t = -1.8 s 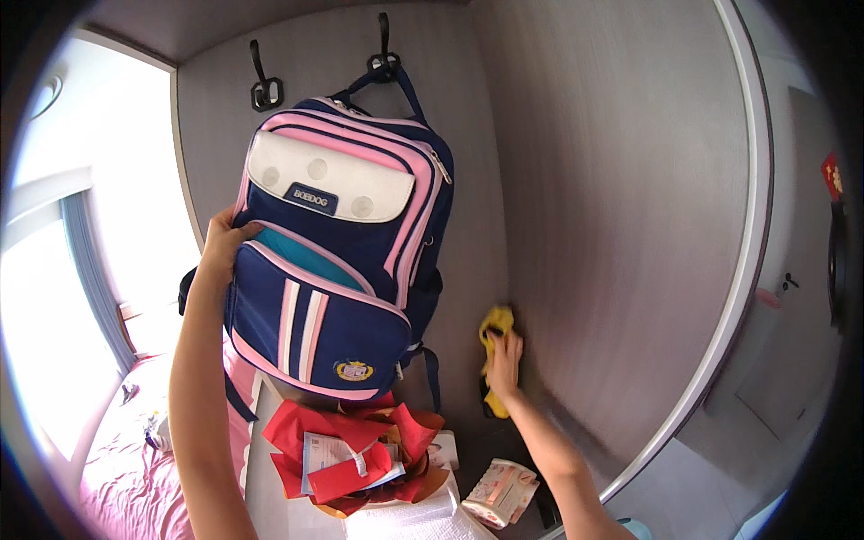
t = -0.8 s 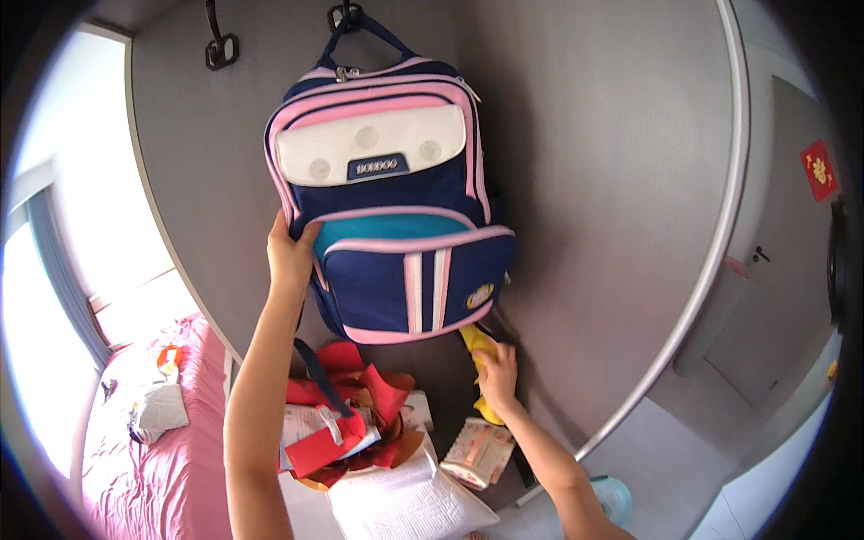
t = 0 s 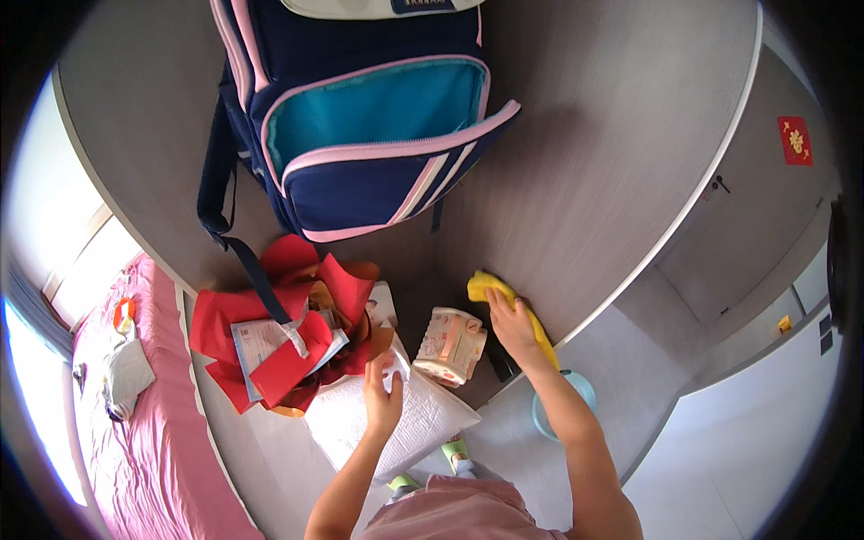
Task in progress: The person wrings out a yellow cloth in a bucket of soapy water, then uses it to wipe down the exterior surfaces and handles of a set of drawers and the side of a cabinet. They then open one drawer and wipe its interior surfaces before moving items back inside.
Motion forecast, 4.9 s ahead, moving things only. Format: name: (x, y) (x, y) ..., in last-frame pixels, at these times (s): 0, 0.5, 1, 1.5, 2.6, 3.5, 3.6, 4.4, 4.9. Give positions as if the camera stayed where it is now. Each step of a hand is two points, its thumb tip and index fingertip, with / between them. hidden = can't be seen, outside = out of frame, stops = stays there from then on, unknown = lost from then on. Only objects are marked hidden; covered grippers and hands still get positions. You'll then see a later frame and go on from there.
yellow cleaning cloth: (510, 308) (480, 376) (474, 416) (452, 422) (458, 437) (460, 464) (462, 462) (457, 391) (556, 474)
white padded plastic bag: (391, 416) (391, 416) (343, 429) (322, 451) (329, 444) (377, 437) (377, 440) (344, 460) (468, 413)
pink house-shaped toy box: (450, 347) (450, 347) (450, 347) (450, 347) (450, 347) (450, 347) (450, 347) (450, 342) (562, 426)
left hand: (396, 374)/(391, 357) (325, 431)/(294, 432) (326, 423)/(325, 425) (328, 475)/(331, 465) (282, 443)/(279, 433) (376, 430)/(381, 399) (373, 423)/(376, 410) (328, 460)/(324, 454) (416, 397)/(422, 397)
right hand: (497, 317)/(496, 302) (504, 347)/(488, 343) (490, 397)/(474, 385) (412, 406)/(421, 370) (442, 408)/(442, 398) (459, 443)/(456, 438) (460, 443)/(452, 434) (442, 359)/(441, 356) (557, 446)/(555, 444)

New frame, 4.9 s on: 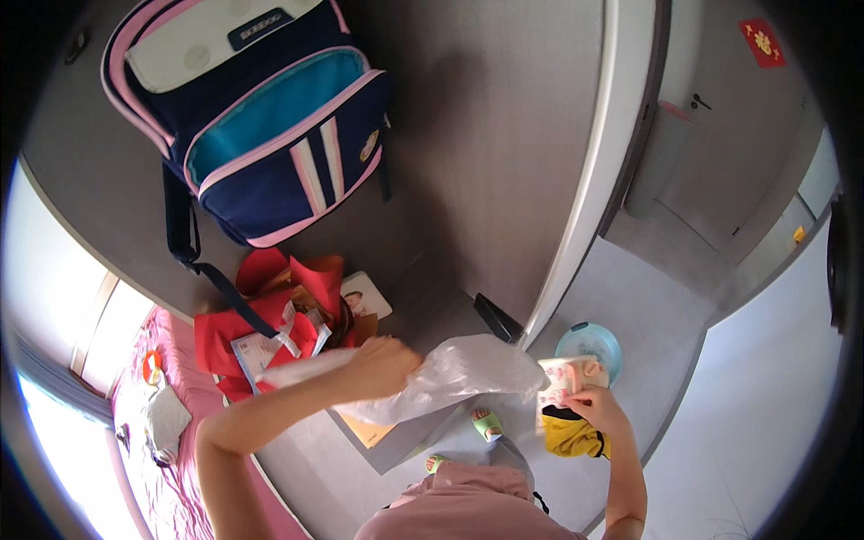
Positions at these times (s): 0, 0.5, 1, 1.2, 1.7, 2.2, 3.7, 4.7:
yellow cleaning cloth: (574, 433) (579, 436) (581, 410) (575, 409) (495, 414) (440, 343) (409, 384) (420, 392)
white padded plastic bag: (432, 378) (449, 304) (449, 288) (448, 282) (436, 268) stops
pink house-shaped toy box: (571, 382) (576, 394) (580, 368) (563, 367) (452, 386) (407, 324) (410, 334) (410, 334)
tan rabbit-cover notebooks: (367, 427) (367, 427) (367, 427) (367, 427) (367, 427) (389, 393) (365, 434) (507, 283)
left hand: (400, 373)/(407, 372) (446, 289)/(445, 286) (442, 260)/(441, 256) (432, 256)/(439, 243) (395, 400)/(394, 398) (378, 423)/(366, 430) (351, 461)/(354, 455) (437, 279)/(446, 266)
right hand: (569, 404)/(567, 402) (582, 407)/(579, 406) (578, 385)/(575, 384) (568, 387)/(565, 386) (476, 396)/(471, 395) (407, 326)/(412, 322) (392, 368)/(394, 361) (551, 300)/(552, 299)

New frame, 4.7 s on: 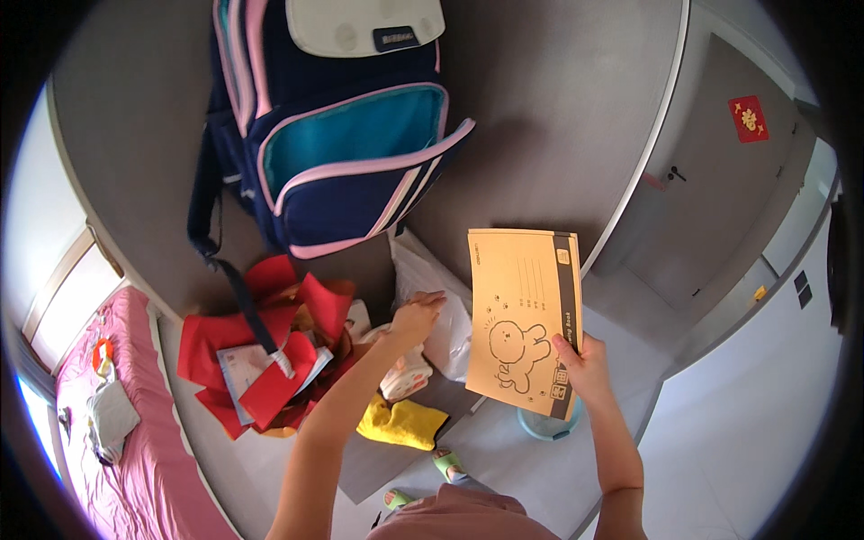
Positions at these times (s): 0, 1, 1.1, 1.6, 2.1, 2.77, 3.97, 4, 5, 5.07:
yellow cleaning cloth: (402, 424) (402, 424) (402, 424) (402, 424) (402, 424) (402, 424) (422, 404) (421, 404) (418, 389) (418, 389)
pink house-shaped toy box: (402, 371) (402, 371) (402, 371) (402, 371) (402, 371) (396, 355) (317, 484) (316, 487) (320, 504) (321, 505)
tan rabbit-cover notebooks: (525, 321) (472, 315) (459, 310) (436, 313) (432, 313) (450, 314) stops
left hand: (436, 315)/(445, 304) (422, 344)/(425, 340) (421, 340)/(423, 336) (412, 345)/(414, 339) (419, 339)/(423, 330) (405, 377)/(387, 359) (296, 490)/(292, 484) (294, 492)/(291, 487) (301, 519)/(298, 514) (301, 521)/(299, 516)
right hand: (554, 339)/(553, 339) (489, 298)/(489, 293) (471, 292)/(475, 291) (435, 293)/(436, 289) (438, 313)/(438, 309) (401, 431)/(395, 415) (425, 416)/(430, 388) (423, 415)/(427, 386) (413, 383)/(411, 360) (409, 390)/(409, 367)

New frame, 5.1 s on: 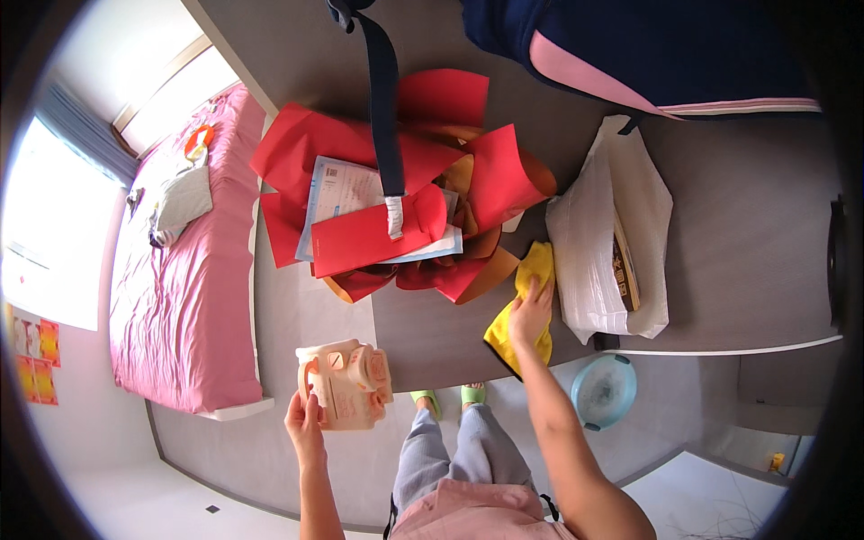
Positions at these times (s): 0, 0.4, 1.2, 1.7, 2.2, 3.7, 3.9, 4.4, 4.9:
yellow cleaning cloth: (524, 309) (431, 369) (576, 359) (463, 411) (426, 342) (372, 294) (389, 340) (384, 301) (359, 393)
pink house-shaped toy box: (344, 385) (337, 384) (506, 315) (502, 298) stops
left hand: (311, 396)/(313, 387) (304, 396)/(306, 390) (493, 308)/(493, 303) (490, 347)/(491, 318) (329, 396)/(335, 389) (334, 314)/(342, 312) (324, 321)/(333, 320) (316, 310)/(325, 310) (349, 363)/(358, 365)
right hand: (513, 302)/(528, 279) (421, 374)/(402, 361) (567, 376)/(572, 356) (466, 406)/(461, 386) (420, 345)/(417, 323) (374, 310)/(371, 296) (385, 354)/(382, 338) (378, 299)/(382, 288) (373, 412)/(378, 397)

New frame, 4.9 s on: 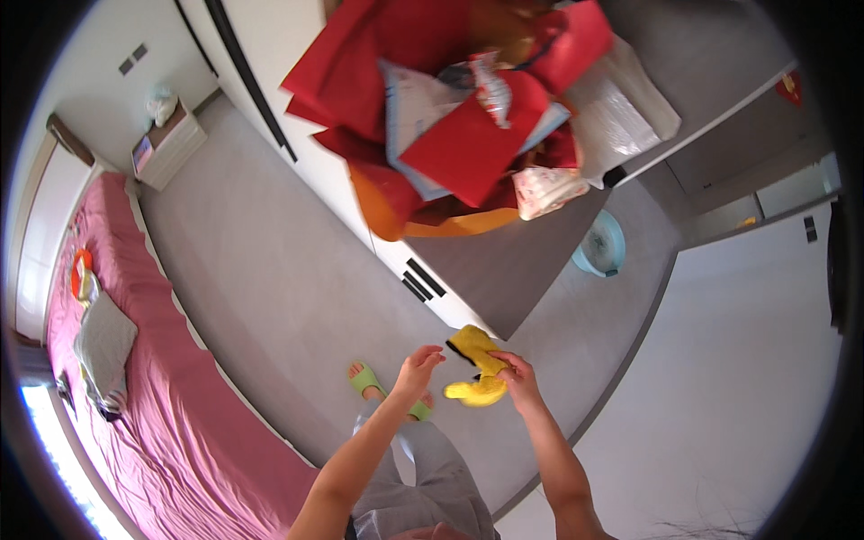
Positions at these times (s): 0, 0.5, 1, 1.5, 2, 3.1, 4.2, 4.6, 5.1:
yellow cleaning cloth: (478, 367) (429, 350) (384, 249) (416, 271) (399, 251) (403, 237) (475, 307) (431, 295) (413, 276)
left hand: (435, 353)/(441, 349) (420, 347)/(406, 318) (385, 247)/(364, 227) (416, 263)/(406, 248) (377, 229)/(370, 218) (411, 238)/(412, 223) (400, 274)/(398, 261) (405, 283)/(406, 266) (385, 269)/(397, 265)
right hand: (500, 375)/(492, 357) (490, 339)/(498, 318) (513, 315)/(514, 303) (512, 312)/(507, 310) (514, 311)/(508, 308) (518, 328)/(501, 323) (469, 318)/(467, 309) (423, 292)/(419, 276) (404, 272)/(395, 257)

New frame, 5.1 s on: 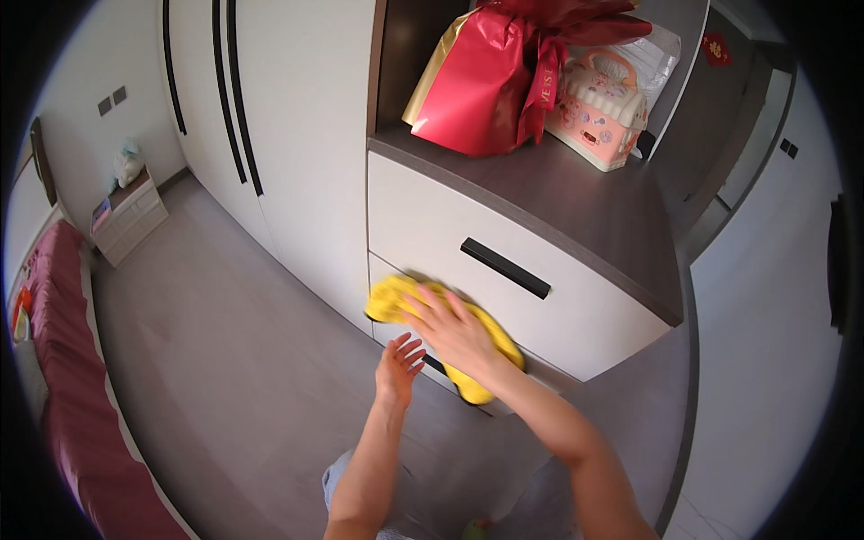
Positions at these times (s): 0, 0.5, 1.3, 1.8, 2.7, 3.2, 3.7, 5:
yellow cleaning cloth: (445, 332) (496, 379) (502, 403) (485, 338) (521, 417) (537, 370) (495, 413) (406, 351)
left hand: (391, 341)/(409, 335) (376, 353)/(388, 350) (377, 356)/(383, 351) (400, 352)/(408, 348) (412, 353)/(416, 343) (431, 388)/(442, 367) (430, 394)/(449, 369) (427, 392)/(405, 374)
right hand: (429, 329)/(410, 306) (483, 389)/(474, 371) (494, 411)/(487, 396) (484, 346)/(471, 325) (507, 425)/(503, 417) (539, 376)/(539, 358) (485, 419)/(479, 407) (390, 355)/(383, 338)

